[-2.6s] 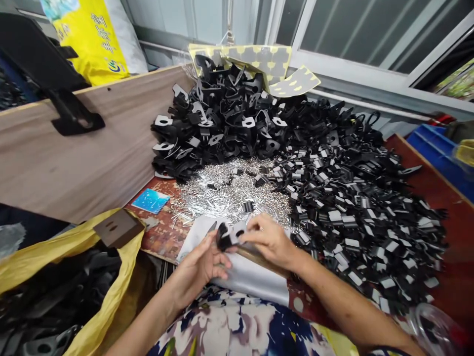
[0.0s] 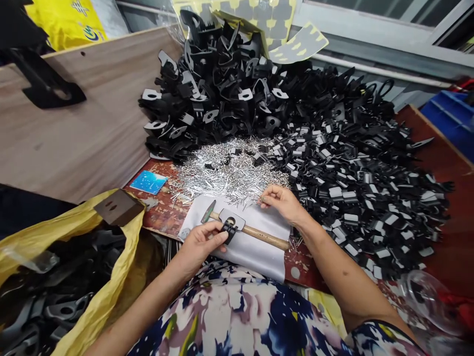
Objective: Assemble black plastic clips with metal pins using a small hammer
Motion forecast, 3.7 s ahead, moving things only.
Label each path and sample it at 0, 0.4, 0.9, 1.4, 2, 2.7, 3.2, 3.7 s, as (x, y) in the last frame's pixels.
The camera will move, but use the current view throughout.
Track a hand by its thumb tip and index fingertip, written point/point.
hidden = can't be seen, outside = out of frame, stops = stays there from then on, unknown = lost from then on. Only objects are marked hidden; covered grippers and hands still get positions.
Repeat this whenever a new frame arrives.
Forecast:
black plastic clip plate with round hole: (230, 225) (241, 227) (239, 223) (240, 225) (221, 213) (215, 209) (195, 225) (201, 241)
small black plastic clip piece: (229, 228) (240, 230) (242, 228) (235, 233) (212, 221) (202, 222) (195, 223) hidden
thin metal pin: (260, 201) (251, 216) (245, 228) hidden hidden hidden hidden hidden
thin metal pin: hidden hidden hidden (256, 201) (241, 209) (213, 216) (200, 221) hidden
left hand: (230, 234)/(227, 235) (241, 223)/(236, 236) (244, 226)/(235, 238) (238, 232)/(229, 240) (205, 207)/(215, 216) (215, 209)/(212, 220) (201, 230)/(190, 218) (198, 236)/(207, 239)
right hand: (261, 197)/(263, 200) (255, 218)/(249, 218) (254, 229)/(245, 233) (263, 200)/(257, 205) (256, 207)/(241, 208) (215, 222)/(214, 226) (215, 226)/(206, 221) (256, 236)/(246, 222)

